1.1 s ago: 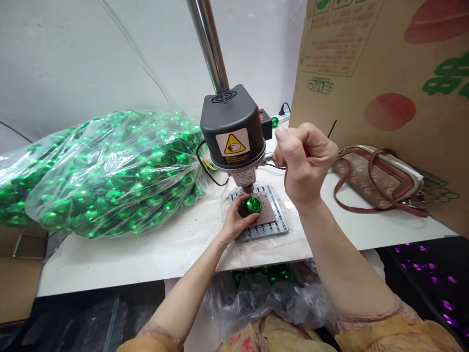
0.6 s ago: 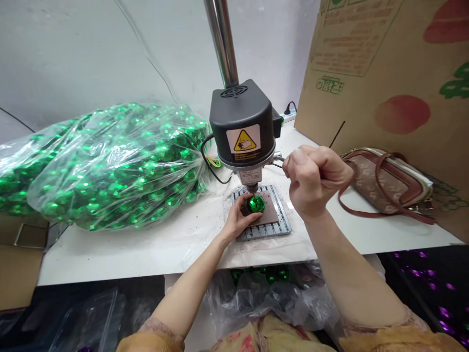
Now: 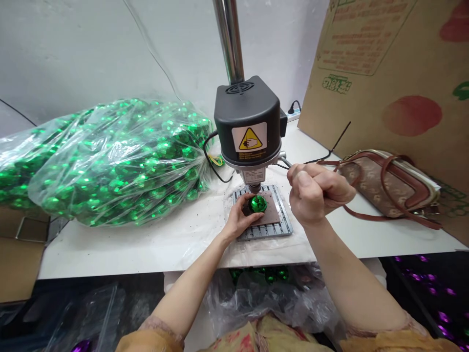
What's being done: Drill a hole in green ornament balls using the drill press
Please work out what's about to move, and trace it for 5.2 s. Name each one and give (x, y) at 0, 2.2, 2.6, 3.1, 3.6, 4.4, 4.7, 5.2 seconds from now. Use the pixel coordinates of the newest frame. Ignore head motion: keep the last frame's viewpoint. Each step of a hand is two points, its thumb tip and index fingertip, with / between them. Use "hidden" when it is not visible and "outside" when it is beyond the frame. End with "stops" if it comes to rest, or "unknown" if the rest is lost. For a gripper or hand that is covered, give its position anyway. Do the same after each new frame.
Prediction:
drill press feed lever: (286, 162) (280, 150) (280, 156) (284, 157) (285, 156) (285, 160) stops
green ornament ball: hidden (215, 171) (232, 201) (250, 198) (258, 205) stops
left hand: (264, 213)/(255, 196) (219, 170)/(214, 167) (230, 201)/(223, 194) (254, 203)/(247, 190) (264, 213)/(255, 196) stops
right hand: (298, 175)/(311, 196) (294, 119)/(307, 153) (300, 118)/(307, 154) (299, 118)/(310, 154) (301, 119)/(311, 154) (302, 159)/(315, 185) (301, 169)/(313, 191) (297, 183)/(311, 201)

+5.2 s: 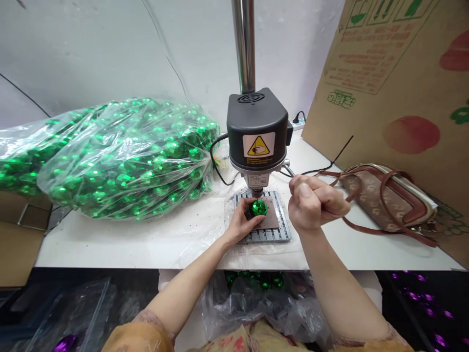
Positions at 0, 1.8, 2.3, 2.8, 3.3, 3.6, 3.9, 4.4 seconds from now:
drill press feed lever: (289, 170) hidden hidden (280, 168) (284, 164) stops
green ornament ball: hidden (235, 160) (236, 159) (216, 191) (249, 207) (255, 208) stops
left hand: (265, 216)/(255, 202) (229, 167)/(234, 167) (240, 162)/(242, 157) (211, 184)/(215, 181) (253, 210)/(249, 198) (261, 214)/(253, 198) (265, 216)/(258, 201) (265, 217)/(258, 201)

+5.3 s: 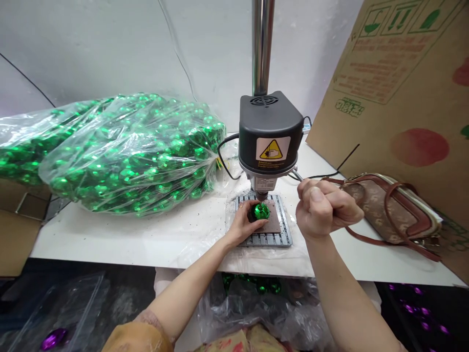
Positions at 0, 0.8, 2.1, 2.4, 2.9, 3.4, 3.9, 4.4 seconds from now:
drill press feed lever: (298, 176) (298, 171) (297, 166) (298, 170) stops
green ornament ball: (261, 212) (260, 244) hidden hidden hidden hidden hidden hidden
green ornament ball: hidden hidden (222, 166) (228, 201) (248, 206) (257, 210) (260, 211) (261, 211)
left hand: (268, 220)/(260, 204) (270, 257)/(261, 235) (229, 173)/(228, 169) (222, 193)/(226, 191) (250, 206)/(245, 197) (261, 215)/(255, 200) (268, 219)/(259, 203) (268, 220)/(260, 203)
right hand: (311, 190)/(321, 211) (320, 138)/(328, 174) (319, 145)/(326, 178) (321, 144)/(325, 176) (323, 143)/(327, 177) (323, 144)/(327, 176) (323, 154)/(329, 185) (315, 179)/(324, 203)

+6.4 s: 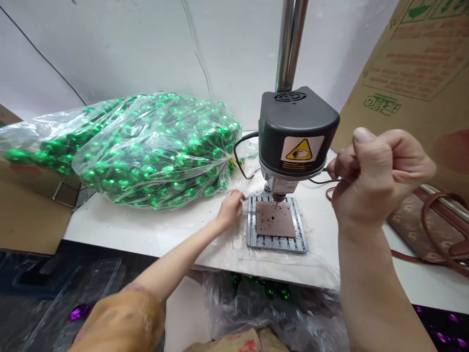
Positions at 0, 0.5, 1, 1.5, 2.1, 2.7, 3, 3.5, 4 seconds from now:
drill press feed lever: (325, 169) (324, 169) (325, 168) (327, 170) (328, 172) (329, 171) (328, 175) stops
green ornament ball: hidden hidden hidden (254, 206) (269, 209) (276, 214) stops
right hand: (356, 134)/(361, 167) (355, 134)/(363, 168) (355, 134)/(359, 169) (360, 133)/(361, 169) (365, 131)/(365, 169) (362, 132)/(362, 171) (357, 171)/(363, 203) (342, 193)/(352, 217) (350, 170)/(358, 204)

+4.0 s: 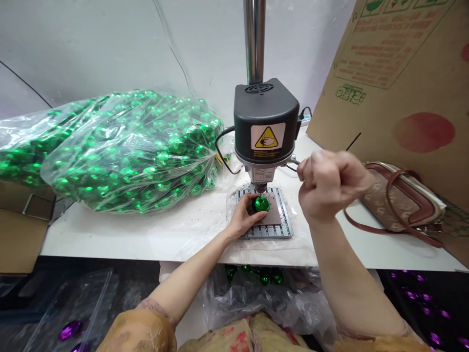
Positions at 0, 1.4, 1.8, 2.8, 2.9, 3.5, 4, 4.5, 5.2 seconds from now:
green ornament ball: hidden hidden (228, 192) (259, 202) (260, 204) (256, 201) (257, 202) (261, 204) (261, 204)
right hand: (313, 155)/(323, 186) (316, 125)/(320, 158) (317, 123)/(318, 156) (320, 123)/(325, 158) (320, 124)/(325, 158) (318, 124)/(326, 160) (321, 97)/(325, 141) (315, 102)/(325, 143) (315, 165)/(323, 191)

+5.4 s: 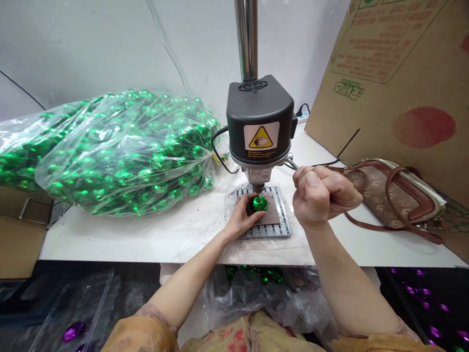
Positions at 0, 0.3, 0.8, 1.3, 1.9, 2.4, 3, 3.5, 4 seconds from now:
drill press feed lever: (293, 164) (293, 166) (292, 168) (292, 158) (287, 155) (284, 155) (287, 154) (289, 156) (291, 161)
green ornament ball: (259, 203) (259, 204) (259, 204) (264, 249) hidden hidden hidden hidden hidden
green ornament ball: hidden hidden hidden hidden hidden hidden (210, 179) (233, 203) (251, 202)
left hand: (265, 211)/(257, 196) (264, 211)/(257, 196) (264, 211)/(257, 196) (271, 262)/(267, 244) (222, 188)/(223, 192) unknown
right hand: (307, 176)/(318, 197) (303, 181)/(316, 202) (302, 184)/(312, 206) (307, 113)/(319, 149) (305, 118)/(315, 152) (301, 126)/(313, 153) (302, 122)/(314, 154) (308, 119)/(318, 153) (311, 115)/(319, 151)

